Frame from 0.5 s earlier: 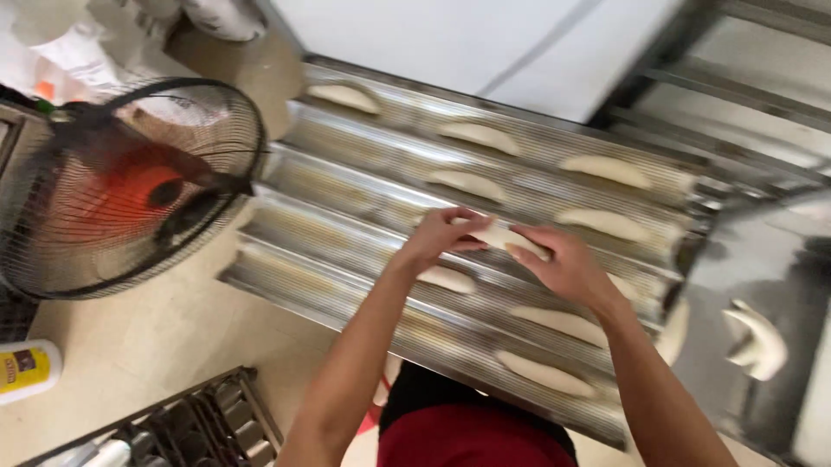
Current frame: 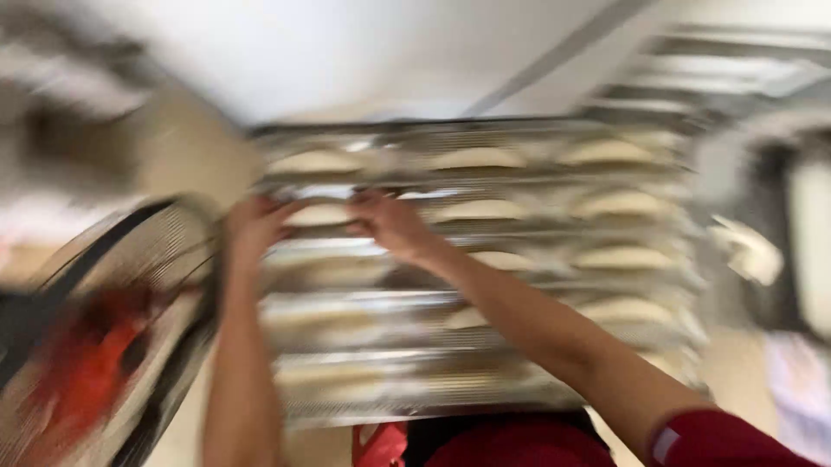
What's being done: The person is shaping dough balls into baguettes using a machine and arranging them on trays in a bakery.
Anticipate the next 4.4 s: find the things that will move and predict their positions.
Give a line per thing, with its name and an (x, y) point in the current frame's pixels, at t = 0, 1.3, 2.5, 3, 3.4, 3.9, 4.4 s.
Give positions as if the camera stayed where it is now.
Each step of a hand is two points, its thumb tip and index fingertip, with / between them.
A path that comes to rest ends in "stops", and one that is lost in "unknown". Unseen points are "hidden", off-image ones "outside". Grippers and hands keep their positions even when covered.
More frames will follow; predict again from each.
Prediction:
shaped baguette dough piece: (757, 252) (460, 279) (320, 277) (320, 277) (320, 277) (320, 277) hidden
shaped baguette dough piece: (739, 272) (739, 272) (738, 246) (534, 297) (325, 335) (325, 335) hidden
left hand: (294, 210)/(286, 211) (429, 270)/(429, 267) (603, 255)/(593, 239) (515, 293)/(506, 283) (303, 325)/(295, 325) (301, 326)/(275, 328) (655, 319)/(637, 297)
right hand: (355, 231)/(346, 214) (478, 294)/(463, 265) (748, 248)/(741, 244) (555, 313)/(538, 281) (352, 354)/(343, 331) (717, 275)/(715, 267) (686, 280)/(678, 286)

